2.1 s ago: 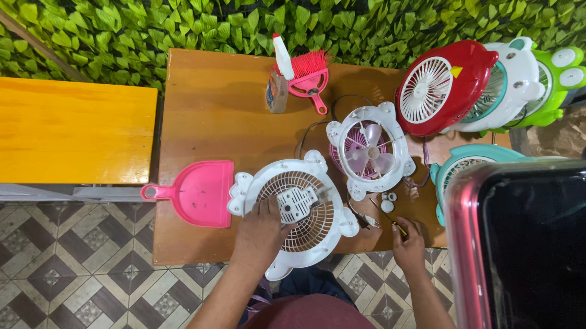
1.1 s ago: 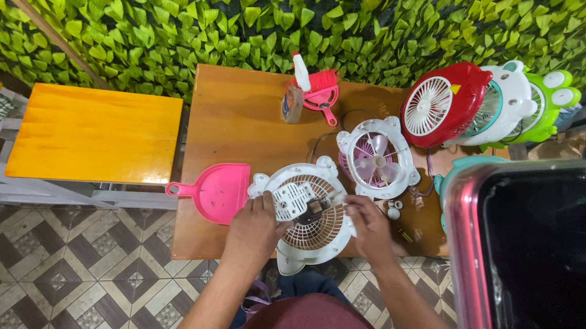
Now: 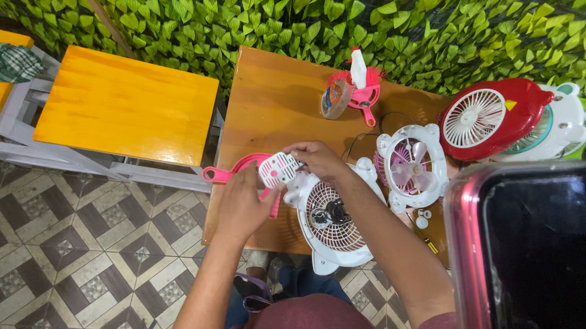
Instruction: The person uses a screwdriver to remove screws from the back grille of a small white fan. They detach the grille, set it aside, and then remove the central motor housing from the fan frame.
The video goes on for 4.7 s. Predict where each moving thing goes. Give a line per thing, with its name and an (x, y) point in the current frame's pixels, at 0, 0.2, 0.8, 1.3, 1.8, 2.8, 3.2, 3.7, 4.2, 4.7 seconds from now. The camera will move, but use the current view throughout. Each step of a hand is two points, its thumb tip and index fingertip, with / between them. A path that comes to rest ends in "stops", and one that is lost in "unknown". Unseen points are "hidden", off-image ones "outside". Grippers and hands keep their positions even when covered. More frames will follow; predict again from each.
white slotted motor cover: (278, 170) (274, 165) (269, 167) (283, 159) (289, 157) (279, 160) (277, 160) (278, 161) (279, 160) (271, 157)
left hand: (280, 190)/(251, 164) (249, 175)/(234, 163) (235, 189)/(245, 183) (260, 204)/(256, 175) (261, 209)/(258, 191) (253, 206)/(246, 186) (253, 209)/(244, 191) (254, 205)/(245, 187) (242, 182)/(240, 176) (235, 159)/(257, 152)
right hand: (294, 152)/(285, 153) (290, 148)/(282, 148) (284, 153)/(280, 149) (302, 144)/(297, 142) (306, 143)/(302, 141) (294, 147)/(292, 143) (293, 148)/(290, 144) (296, 147)/(291, 145) (298, 148)/(293, 144) (285, 155)/(281, 142)

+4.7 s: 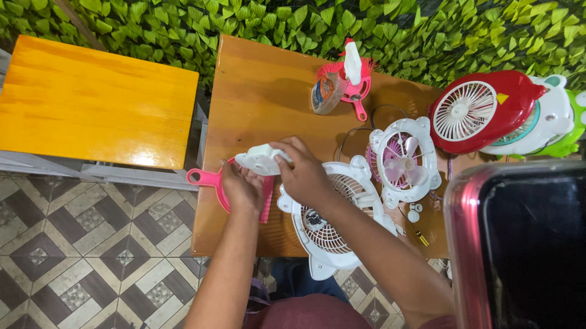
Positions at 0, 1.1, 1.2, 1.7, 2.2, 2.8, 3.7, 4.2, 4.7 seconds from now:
white slotted motor cover: (262, 160) (250, 174) (250, 173) (251, 172) (252, 171) (265, 174) (256, 167) (255, 164) (256, 162)
left hand: (222, 160)/(245, 151) (228, 160)/(251, 151) (227, 158)/(252, 149) (228, 160)/(252, 150) (230, 157)/(255, 149) (236, 163)/(243, 166) (238, 159)/(258, 152) (239, 164)/(266, 157) (245, 163)/(268, 156)
right hand: (277, 158)/(272, 143) (267, 192)/(257, 174) (270, 196)/(256, 177) (271, 195)/(257, 179) (275, 195)/(263, 179) (285, 186)/(280, 170) (272, 195)/(259, 183) (260, 195)/(249, 176) (260, 203)/(253, 179)

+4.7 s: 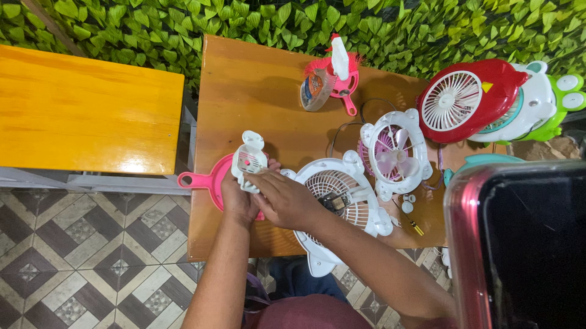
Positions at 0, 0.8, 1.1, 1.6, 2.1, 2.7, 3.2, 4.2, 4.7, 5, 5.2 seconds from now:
white slotted motor cover: (249, 161) (249, 165) (250, 165) (264, 160) (278, 155) (293, 165) (290, 163) (277, 179) (270, 175) stops
left hand: (238, 162)/(261, 154) (238, 164)/(261, 157) (239, 165)/(261, 158) (242, 171)/(253, 172) (253, 179)/(247, 179) (259, 184)/(248, 164) (229, 171)/(248, 168) (235, 154)/(267, 151) (256, 159)/(266, 144) (252, 154)/(256, 138) (252, 158)/(257, 143)
right hand: (256, 201)/(247, 178) (258, 200)/(252, 183) (259, 199)/(253, 180) (280, 170)/(280, 151) (315, 157)/(309, 144) (332, 163)/(320, 153) (331, 164)/(323, 152) (294, 205)/(290, 183) (288, 209)/(280, 195) (290, 210)/(286, 197) (288, 208)/(287, 200)

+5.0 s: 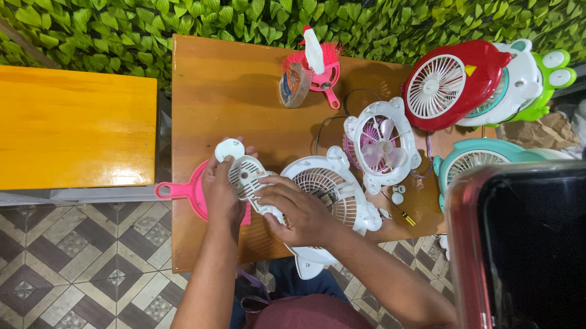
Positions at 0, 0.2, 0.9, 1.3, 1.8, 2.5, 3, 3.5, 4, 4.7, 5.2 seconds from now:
white slotted motor cover: (245, 175) (245, 178) (256, 184) (258, 187) (266, 196) (301, 210) (318, 217) (317, 216) (318, 218) (321, 224) (306, 199)
yellow and black screwdriver: (407, 218) (407, 218) (409, 217) (410, 217) (429, 215) (372, 174) (383, 187) (381, 185) (377, 189) (364, 179) (393, 214)
left hand: (228, 157)/(231, 141) (227, 162)/(232, 146) (238, 157)/(249, 158) (244, 157)/(251, 161) (249, 162)/(260, 163) (294, 178)/(299, 177) (312, 191)/(321, 190) (311, 190)/(320, 192) (313, 192)/(318, 192) (318, 196)/(324, 197) (284, 172)/(292, 170)
right hand: (267, 213)/(261, 201) (266, 211)/(263, 204) (366, 190)/(365, 181) (407, 218)/(412, 212) (424, 214)/(428, 209) (354, 175)/(352, 171) (367, 187)/(367, 187) (366, 184)/(365, 184) (361, 186)/(362, 184) (357, 184)/(363, 175) (385, 214)/(384, 211)

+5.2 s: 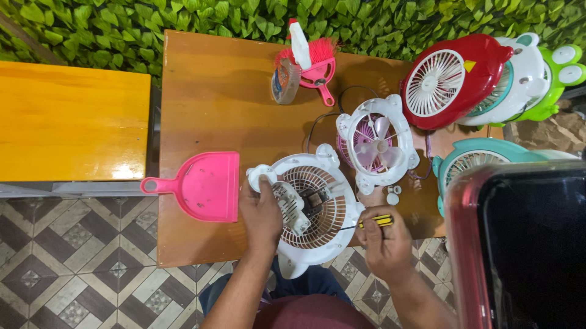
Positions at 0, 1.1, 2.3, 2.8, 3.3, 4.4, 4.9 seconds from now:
white slotted motor cover: (286, 203) (302, 201) (301, 215) (300, 209) (303, 207) (306, 207) (301, 206)
yellow and black screwdriver: (372, 222) (350, 205) (338, 200) (373, 223) (371, 225) (360, 228) (355, 223)
left hand: (263, 175)/(273, 173) (267, 184)/(275, 184) (305, 240)/(289, 188) (297, 232)/(285, 191) (298, 234)/(290, 191) (300, 225)/(296, 190) (293, 227)/(291, 191)
right hand: (365, 221)/(364, 219) (335, 207)/(331, 197) (328, 199)/(319, 192) (378, 228)/(371, 216) (371, 224)/(364, 215) (357, 234)/(365, 227) (346, 224)/(354, 210)

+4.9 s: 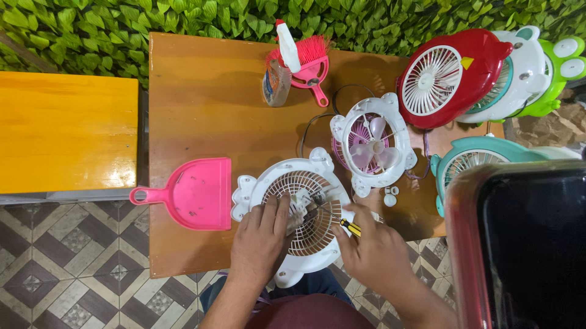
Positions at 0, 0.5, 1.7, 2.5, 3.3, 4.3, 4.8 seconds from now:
white slotted motor cover: (295, 210) (277, 209) (204, 219) (211, 220) (258, 225) (322, 219) (319, 218)
yellow and black screwdriver: (350, 227) (331, 215) (219, 173) (221, 174) (364, 224) (379, 242) (379, 247)
left hand: (288, 232)/(284, 196) (276, 234)/(263, 193) (185, 199)/(217, 204) (192, 202)/(220, 209) (273, 240)/(242, 205) (334, 233)/(317, 198) (329, 225)/(315, 200)
right hand: (341, 229)/(349, 213) (315, 214)/(320, 206) (213, 188)/(220, 184) (224, 184)/(228, 181) (352, 221)/(348, 217) (363, 234)/(367, 228) (365, 243)/(369, 231)

